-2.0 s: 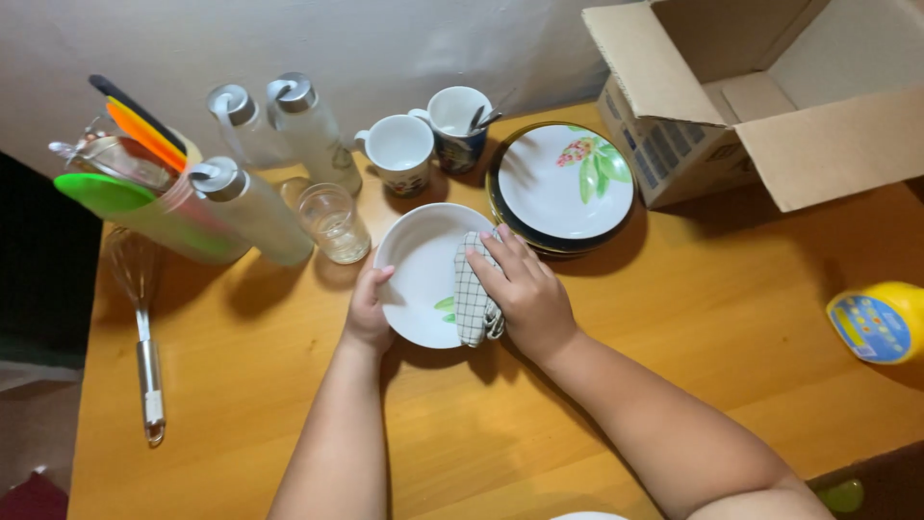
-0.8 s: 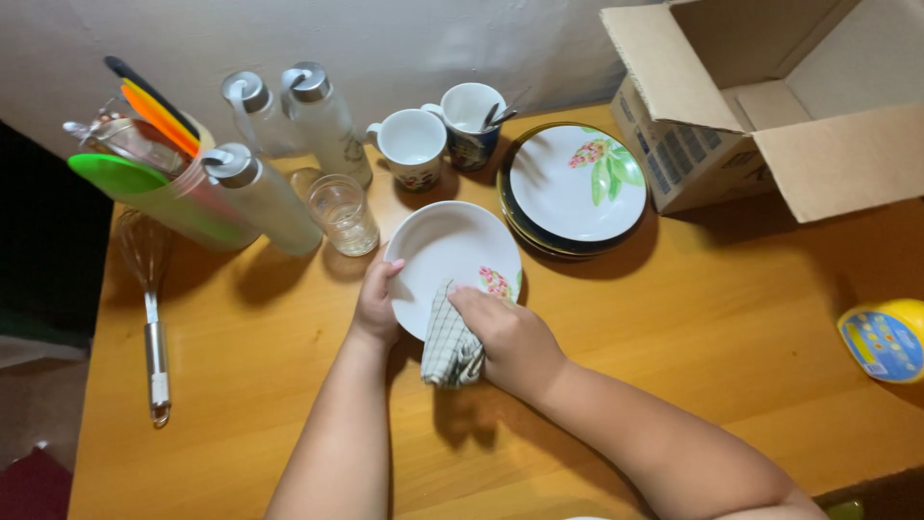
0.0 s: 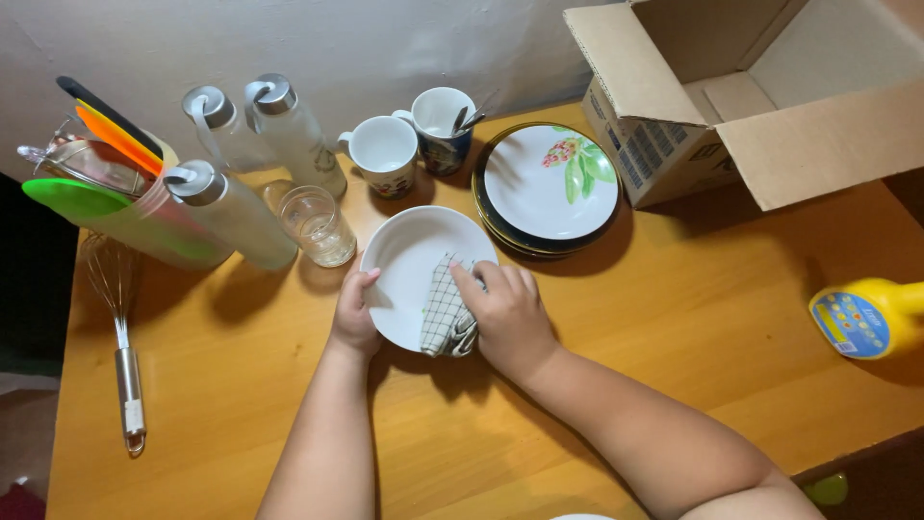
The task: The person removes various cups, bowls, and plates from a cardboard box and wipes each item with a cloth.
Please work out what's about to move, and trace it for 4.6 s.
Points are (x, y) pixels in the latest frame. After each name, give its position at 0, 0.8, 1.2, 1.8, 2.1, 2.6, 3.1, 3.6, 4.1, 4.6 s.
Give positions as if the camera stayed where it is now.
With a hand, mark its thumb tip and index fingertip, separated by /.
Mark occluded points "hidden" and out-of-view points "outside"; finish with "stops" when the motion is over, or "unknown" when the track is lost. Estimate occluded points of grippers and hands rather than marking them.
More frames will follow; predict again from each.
checkered cloth: (449, 309) (460, 298) (426, 361) (454, 307) (424, 368) (457, 301) (426, 368) (439, 331) (430, 349) (435, 331)
right hand: (474, 294)/(446, 268) (486, 279)/(462, 256) (437, 338)/(401, 313) (478, 286)/(456, 266) (433, 347)/(406, 318) (479, 280)/(462, 257) (436, 335)/(406, 313) (465, 307)/(451, 284) (450, 327)/(427, 299) (466, 309)/(446, 287)

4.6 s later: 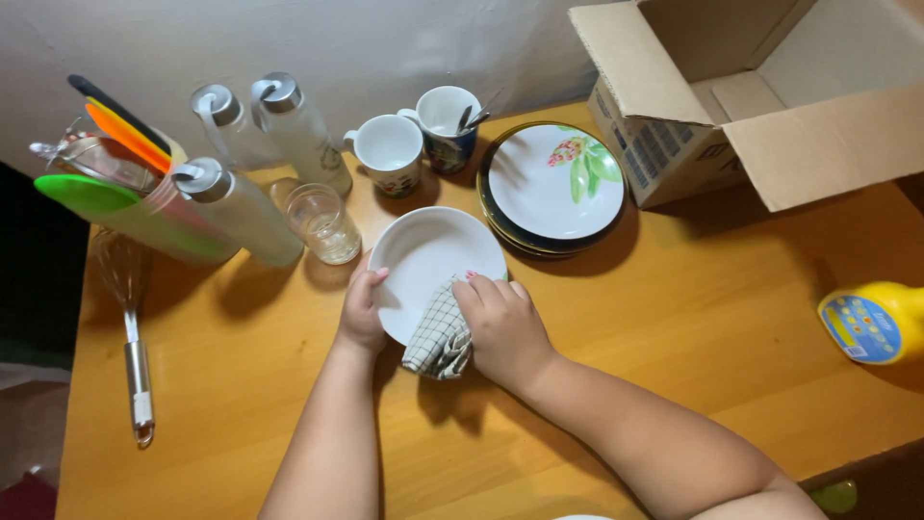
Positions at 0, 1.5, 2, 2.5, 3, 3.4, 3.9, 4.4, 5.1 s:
checkered cloth: (440, 332) (448, 327) (429, 357) (447, 322) (428, 355) (444, 325) (431, 343) (452, 299) (424, 353)
left hand: (385, 271)/(401, 241) (390, 270)/(403, 240) (387, 272)/(401, 244) (387, 271)/(401, 239) (386, 269)/(399, 241) (388, 270)/(402, 239) (380, 276)/(390, 231) stops
right hand: (472, 310)/(452, 288) (479, 303)/(459, 275) (441, 339)/(433, 308) (480, 301)/(460, 275) (454, 334)/(424, 304) (478, 301)/(456, 275) (462, 324)/(433, 293) (488, 285)/(466, 258) (446, 340)/(420, 299)

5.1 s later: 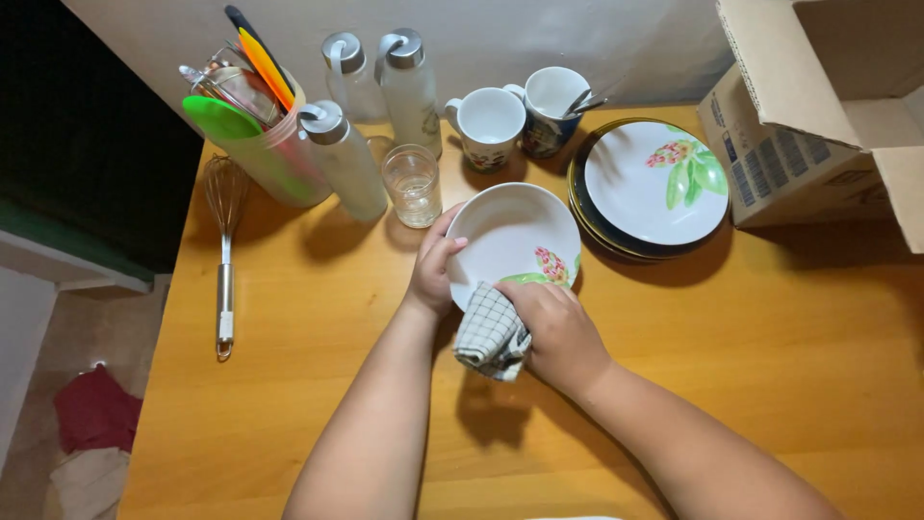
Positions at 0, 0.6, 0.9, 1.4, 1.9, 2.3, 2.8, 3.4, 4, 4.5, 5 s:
checkered cloth: (491, 332) (496, 311) (498, 324) (507, 312) (518, 304) (497, 327) (530, 295) (491, 355) (522, 299) (517, 316) (510, 316)
left hand: (458, 244)/(467, 203) (457, 244)/(466, 201) (461, 244)/(469, 202) (457, 243)/(465, 203) (457, 245)/(466, 202) (458, 245)/(467, 205) (462, 244)/(477, 211) (455, 243)/(475, 212) (455, 244)/(474, 215) (460, 243)/(480, 215) (465, 237)/(482, 219)
right hand: (514, 324)/(497, 279) (543, 311)/(516, 263) (528, 313)/(502, 273) (544, 300)/(523, 260) (552, 284)/(533, 254) (527, 313)/(508, 275) (558, 278)/(541, 248) (500, 338)/(476, 303) (552, 292)/(542, 251) (540, 299)/(523, 269) (538, 303)/(517, 270)

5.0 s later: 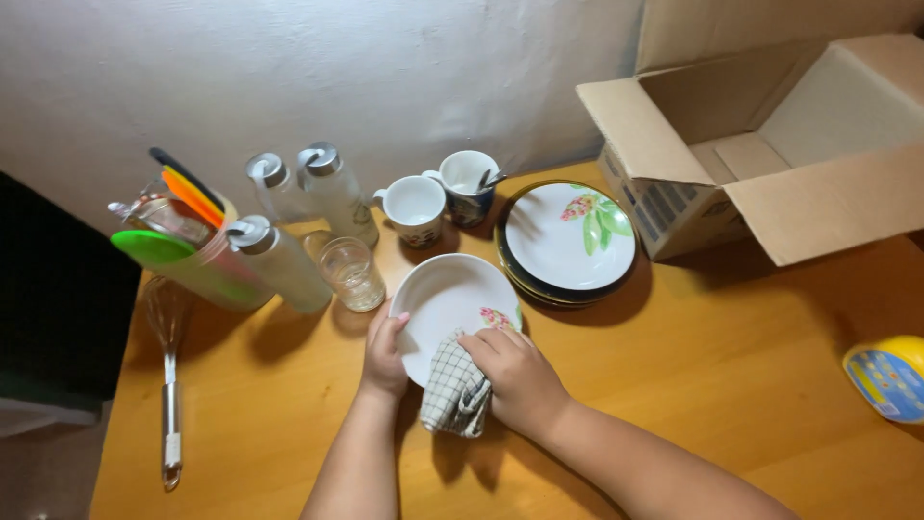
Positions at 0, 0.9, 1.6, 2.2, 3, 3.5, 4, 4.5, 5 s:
checkered cloth: (458, 386) (465, 372) (490, 334) (443, 400) (444, 399) (474, 336) (437, 405) (465, 355) (455, 389)
right hand: (482, 367)/(456, 339) (491, 361)/(463, 328) (504, 321)/(494, 283) (468, 417)/(424, 376) (471, 403)/(427, 366) (499, 345)/(473, 307) (473, 392)/(417, 368) (495, 350)/(456, 319) (470, 379)/(453, 348)

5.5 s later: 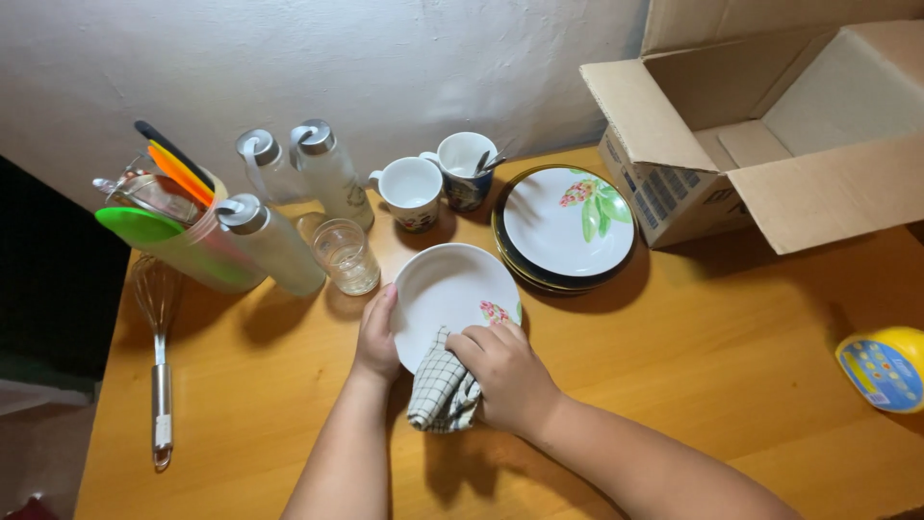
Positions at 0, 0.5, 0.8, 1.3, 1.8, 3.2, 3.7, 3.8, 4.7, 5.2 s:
checkered cloth: (445, 384) (465, 347) (447, 362) (457, 351) (438, 379) (483, 343) (494, 331) (477, 348) (450, 381) (505, 325)
left hand: (390, 292)/(419, 292) (388, 288)/(417, 283) (389, 286)/(418, 284) (391, 286)/(418, 288) (392, 283)/(417, 285) (395, 287)/(417, 282) (403, 287)/(422, 285) (404, 285)/(423, 282) (410, 299)/(430, 276) (407, 291)/(429, 291)
right hand: (463, 375)/(448, 340) (501, 334)/(477, 305) (478, 355)/(470, 325) (484, 349)/(478, 313) (462, 376)/(448, 327) (484, 392)/(487, 321) (527, 380)/(496, 324) (507, 401)/(475, 344) (472, 429)/(443, 371) (537, 365)/(509, 314)

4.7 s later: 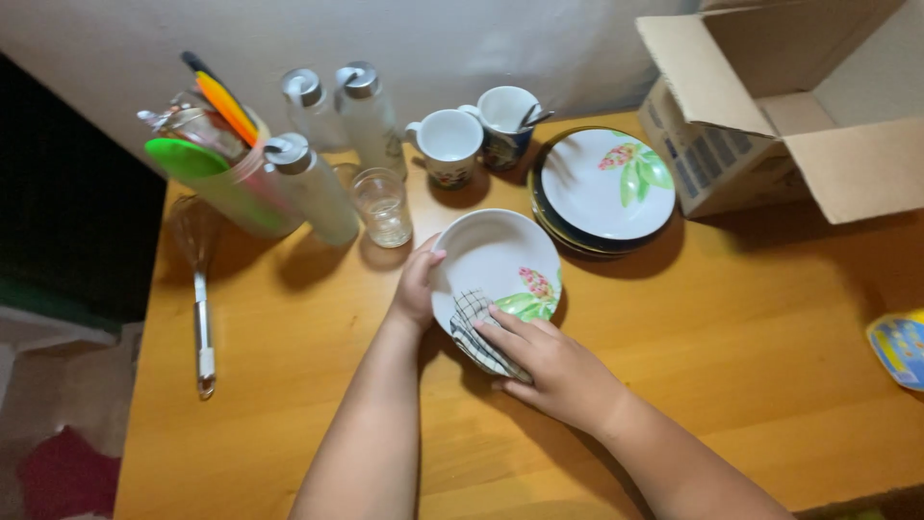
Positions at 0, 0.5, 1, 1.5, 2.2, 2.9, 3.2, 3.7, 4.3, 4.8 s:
checkered cloth: (484, 335) (541, 285) (479, 332) (527, 303) (526, 222) (470, 266) (512, 231) (481, 251) (482, 250) outside
left hand: (445, 254)/(465, 232) (443, 246)/(464, 247) (438, 242)/(461, 250) (436, 237)/(459, 249) (438, 233)/(459, 240) (433, 242)/(463, 245) (431, 244)/(457, 248) (433, 236)/(460, 250) (442, 232)/(466, 245) (433, 237)/(455, 232)
right hand: (503, 382)/(478, 325) (569, 325)/(546, 274) (522, 371)/(482, 321) (549, 347)/(524, 300) (530, 258)/(534, 199) (478, 301)/(477, 251) (521, 261)/(523, 239) (505, 293)/(478, 247) (517, 289)/(481, 267) outside

